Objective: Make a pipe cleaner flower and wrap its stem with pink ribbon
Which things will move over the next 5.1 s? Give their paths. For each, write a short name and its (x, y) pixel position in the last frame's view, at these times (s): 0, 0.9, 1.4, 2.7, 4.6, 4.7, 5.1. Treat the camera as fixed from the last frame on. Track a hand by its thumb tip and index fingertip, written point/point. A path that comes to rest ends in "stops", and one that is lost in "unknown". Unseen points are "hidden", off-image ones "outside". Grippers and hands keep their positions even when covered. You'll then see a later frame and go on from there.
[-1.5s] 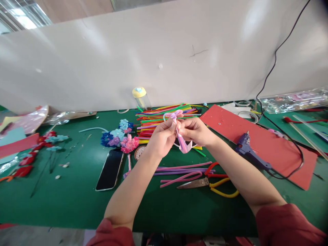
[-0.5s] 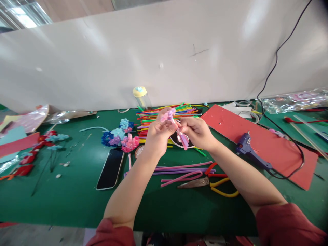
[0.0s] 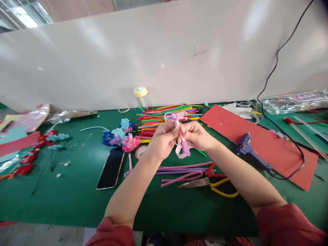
pink and purple pipe cleaner flower: (179, 128) (176, 121) (176, 124) (178, 125) (178, 128) (178, 126) (173, 120)
pink ribbon: (179, 153) (181, 146) (182, 146) (178, 152) (179, 164) (177, 159) (180, 146)
left hand: (185, 128)/(185, 135) (183, 125)/(178, 129) (183, 125)/(179, 130) (185, 123)/(182, 133) (182, 123)/(180, 138) (181, 120)/(182, 131) (181, 123)/(177, 124)
right hand: (183, 133)/(182, 143) (178, 128)/(186, 134) (178, 129)/(183, 137) (182, 130)/(180, 141) (182, 136)/(181, 149) (181, 132)/(180, 145) (176, 125)/(184, 135)

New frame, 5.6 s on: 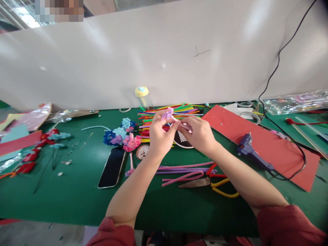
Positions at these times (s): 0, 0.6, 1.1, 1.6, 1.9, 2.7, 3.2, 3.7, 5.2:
pink and purple pipe cleaner flower: (173, 119) (174, 121) (180, 126) (177, 118) (172, 118) (185, 162) (186, 161) (185, 160) (185, 158)
pink ribbon: (181, 146) (182, 146) (186, 150) (183, 146) (182, 146) (177, 141) stops
left hand: (180, 121)/(177, 122) (179, 123)/(177, 127) (188, 126)/(183, 134) (181, 119)/(180, 120) (180, 121)/(177, 126) (189, 159)/(185, 167) (192, 159)/(188, 166) (189, 158)/(190, 167) (188, 160)/(186, 165)
right hand: (177, 125)/(180, 127) (180, 125)/(182, 131) (183, 133)/(180, 139) (179, 121)/(183, 130) (178, 124)/(183, 131) (188, 164)/(193, 171) (189, 164)/(190, 175) (189, 165)/(190, 179) (187, 163)/(194, 175)

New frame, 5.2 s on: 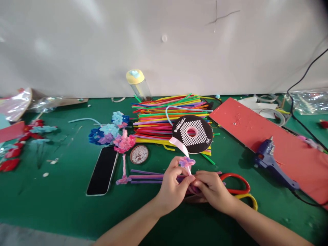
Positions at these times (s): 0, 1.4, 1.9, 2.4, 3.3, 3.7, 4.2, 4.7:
pink and purple pipe cleaner flower: (189, 171) (192, 178) (194, 169) (191, 168) (190, 172) (189, 171) (188, 167) (188, 171)
left hand: (192, 175)/(190, 181) (197, 181)/(202, 191) (200, 177)/(195, 180) (198, 174)/(194, 183) (196, 177)/(192, 187) (195, 175)/(197, 183) (197, 174)/(194, 179) (196, 174)/(194, 182)
right hand: (192, 180)/(200, 194) (196, 190)/(192, 205) (190, 182)/(199, 191) (190, 183)/(196, 192) (195, 182)/(198, 198) (195, 181)/(195, 193) (194, 178)/(200, 191) (193, 182)/(199, 196)

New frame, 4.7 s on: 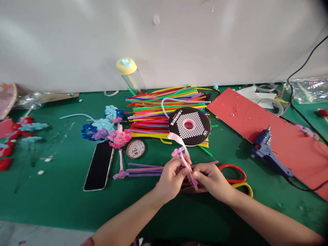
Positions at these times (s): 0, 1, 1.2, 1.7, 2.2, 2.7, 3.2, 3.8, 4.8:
pink and purple pipe cleaner flower: (184, 163) (190, 170) (190, 166) (189, 160) (184, 159) (184, 164) (184, 164) (182, 160) (185, 163)
left hand: (193, 166)/(191, 174) (196, 176)/(193, 187) (195, 172)/(196, 181) (198, 169)/(193, 173) (190, 165)/(188, 175) (191, 165)/(191, 177) (191, 168)/(191, 180) (190, 167)/(188, 174) (194, 167)/(192, 167)
right hand: (190, 174)/(196, 187) (195, 188)/(193, 201) (194, 184)/(194, 194) (190, 172)/(198, 186) (188, 174)/(195, 185) (194, 174)/(195, 190) (194, 176)/(195, 192) (190, 172)/(195, 182) (193, 176)/(196, 190)

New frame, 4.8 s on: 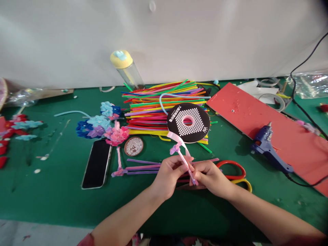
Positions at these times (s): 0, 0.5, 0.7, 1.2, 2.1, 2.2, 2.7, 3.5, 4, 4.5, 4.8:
pink and purple pipe cleaner flower: (183, 161) (184, 161) (184, 157) (185, 157) (185, 165) (185, 165) (194, 154) (202, 162) (188, 152) (183, 147) (176, 143)
pink ribbon: (179, 140) (178, 140) (177, 139) (178, 139) (177, 140) (177, 141) (179, 143) (181, 144) (191, 172) (192, 171) (190, 163)
scissors with red and yellow handles: (218, 180) (218, 180) (218, 180) (218, 180) (218, 180) (218, 180) (218, 180) (218, 180) (218, 180) (216, 186) (223, 195)
left hand: (193, 164)/(191, 165) (192, 165)/(190, 166) (192, 163)/(190, 163) (194, 168)/(191, 169) (195, 175)/(195, 180) (195, 175)/(195, 177) (195, 168)/(194, 163) (187, 166)/(192, 171) (185, 162)/(185, 164) (190, 165)/(184, 163) (185, 159)/(178, 156)
right hand: (192, 174)/(195, 187) (192, 174)/(191, 189) (191, 171)/(193, 185) (187, 175)/(195, 183) (195, 188)/(191, 202) (196, 189)/(191, 202) (190, 172)/(198, 184) (195, 166)/(196, 177) (203, 186)/(205, 170) (238, 189)/(227, 182) (256, 206)/(235, 194)

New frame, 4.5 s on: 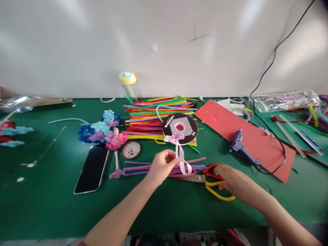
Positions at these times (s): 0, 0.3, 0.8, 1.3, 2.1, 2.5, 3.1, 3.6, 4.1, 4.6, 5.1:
pink and purple pipe cleaner flower: (176, 146) (171, 141) (162, 136) (157, 136) (165, 141) (165, 141) (165, 141) (167, 142) (186, 153) (192, 156) (188, 167)
pink ribbon: (184, 164) (182, 157) (183, 147) (181, 146) (186, 152) (188, 150) (185, 148) (180, 148) stops
scissors with red and yellow handles: (204, 179) (210, 185) (209, 190) (204, 185) (200, 182) (198, 183) (199, 182) (213, 159) (211, 160) stops
left hand: (182, 159)/(177, 159) (178, 154)/(172, 153) (173, 148)/(168, 148) (169, 148)/(163, 148) (176, 154)/(170, 155) (176, 153)/(170, 155) (178, 154)/(171, 155) (178, 154)/(174, 153) (190, 169)/(185, 164) (187, 165)/(183, 163) (182, 159)/(181, 158)
right hand: (222, 182)/(213, 177) (235, 193)/(220, 186) (212, 211)/(213, 208) (206, 208)/(208, 198) (205, 197)/(207, 197) (199, 196)/(203, 199) (200, 194)/(206, 202) (215, 167)/(221, 167) (204, 172)/(192, 168) (191, 161)/(184, 168) (179, 161)/(183, 163)

